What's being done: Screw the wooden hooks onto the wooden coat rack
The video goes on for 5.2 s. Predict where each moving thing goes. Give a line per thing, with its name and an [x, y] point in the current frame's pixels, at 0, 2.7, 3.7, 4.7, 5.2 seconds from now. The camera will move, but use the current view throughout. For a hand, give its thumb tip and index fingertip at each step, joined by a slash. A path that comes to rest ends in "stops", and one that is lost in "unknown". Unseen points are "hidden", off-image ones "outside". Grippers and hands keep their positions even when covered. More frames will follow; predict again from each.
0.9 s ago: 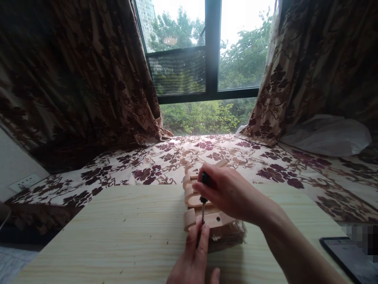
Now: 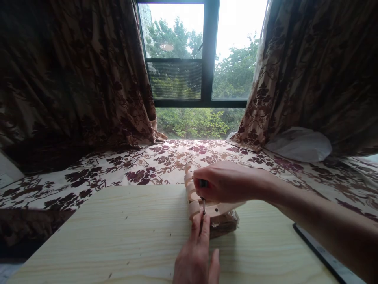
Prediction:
black-handled screwdriver: [203, 193] [213, 181] [218, 216] [232, 209] [217, 185]
left hand: [204, 249]/[207, 216] [201, 251]/[209, 222] [203, 214]/[203, 209] [194, 218]/[190, 209] [208, 251]/[207, 216]
right hand: [204, 191]/[204, 192] [209, 181]/[213, 185] [223, 223]/[209, 214] [238, 217]/[230, 209] [209, 176]/[219, 186]

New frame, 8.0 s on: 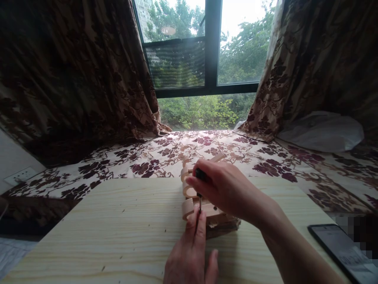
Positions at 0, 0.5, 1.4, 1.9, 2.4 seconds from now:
right hand: [191, 180]/[202, 184] [191, 182]/[197, 185] [189, 184]/[200, 186] [192, 180]/[200, 183] [188, 193]/[196, 195]

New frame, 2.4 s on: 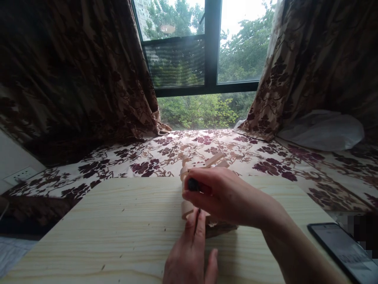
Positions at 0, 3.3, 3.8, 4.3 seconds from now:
black-handled screwdriver: [194, 188] [200, 185] stops
right hand: [187, 193]/[195, 194] [192, 170]/[203, 179] [195, 173]/[201, 178] [195, 175]/[203, 179]

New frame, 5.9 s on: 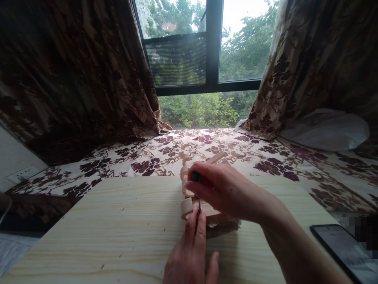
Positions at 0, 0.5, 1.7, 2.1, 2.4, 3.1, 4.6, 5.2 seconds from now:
black-handled screwdriver: [197, 187] [200, 186] [200, 189] [200, 187] [198, 187] [198, 187] [203, 188] [216, 206]
left hand: [204, 247]/[203, 213] [205, 246]/[204, 213] [205, 247]/[204, 213] [203, 247]/[202, 213] [204, 249]/[203, 214] [202, 246]/[202, 213] [206, 247]/[204, 212] [195, 222]/[187, 202]
right hand: [190, 185]/[199, 188] [192, 180]/[201, 180] [194, 179]/[198, 180] [193, 177]/[203, 179] [191, 179]/[203, 184] [193, 187]/[197, 186] [206, 188]/[209, 192] [226, 218]/[214, 209]

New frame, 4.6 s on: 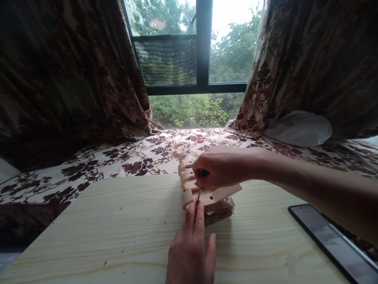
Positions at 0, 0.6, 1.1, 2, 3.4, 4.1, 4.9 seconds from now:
black-handled screwdriver: [201, 180] [212, 196] [211, 201] [211, 202] [213, 186] [199, 189] [201, 182]
left hand: [204, 233]/[201, 202] [194, 212]/[185, 195] [198, 206]/[195, 198] [199, 207]/[198, 201] [184, 212]/[181, 219] [188, 221]/[189, 212] [196, 231]/[195, 203]
right hand: [204, 180]/[207, 183] [221, 205]/[210, 200] [218, 210]/[203, 200] [221, 210]/[202, 203] [216, 189]/[218, 195] [193, 182]/[198, 185] [195, 171]/[203, 174]

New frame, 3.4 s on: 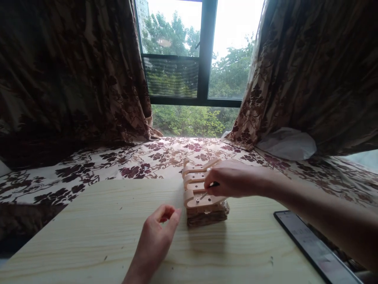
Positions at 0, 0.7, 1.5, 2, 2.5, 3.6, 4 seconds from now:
black-handled screwdriver: [210, 187] [198, 189] [200, 183] [197, 183] [198, 183] [200, 184] [200, 184]
left hand: [184, 210]/[181, 217] [188, 217]/[188, 210] [194, 228]/[194, 202] stops
right hand: [213, 189]/[214, 195] [193, 183]/[197, 186] [195, 174]/[202, 177] [192, 180]/[199, 183] [190, 175]/[200, 179] [195, 177]/[204, 180] [195, 178]/[204, 180]

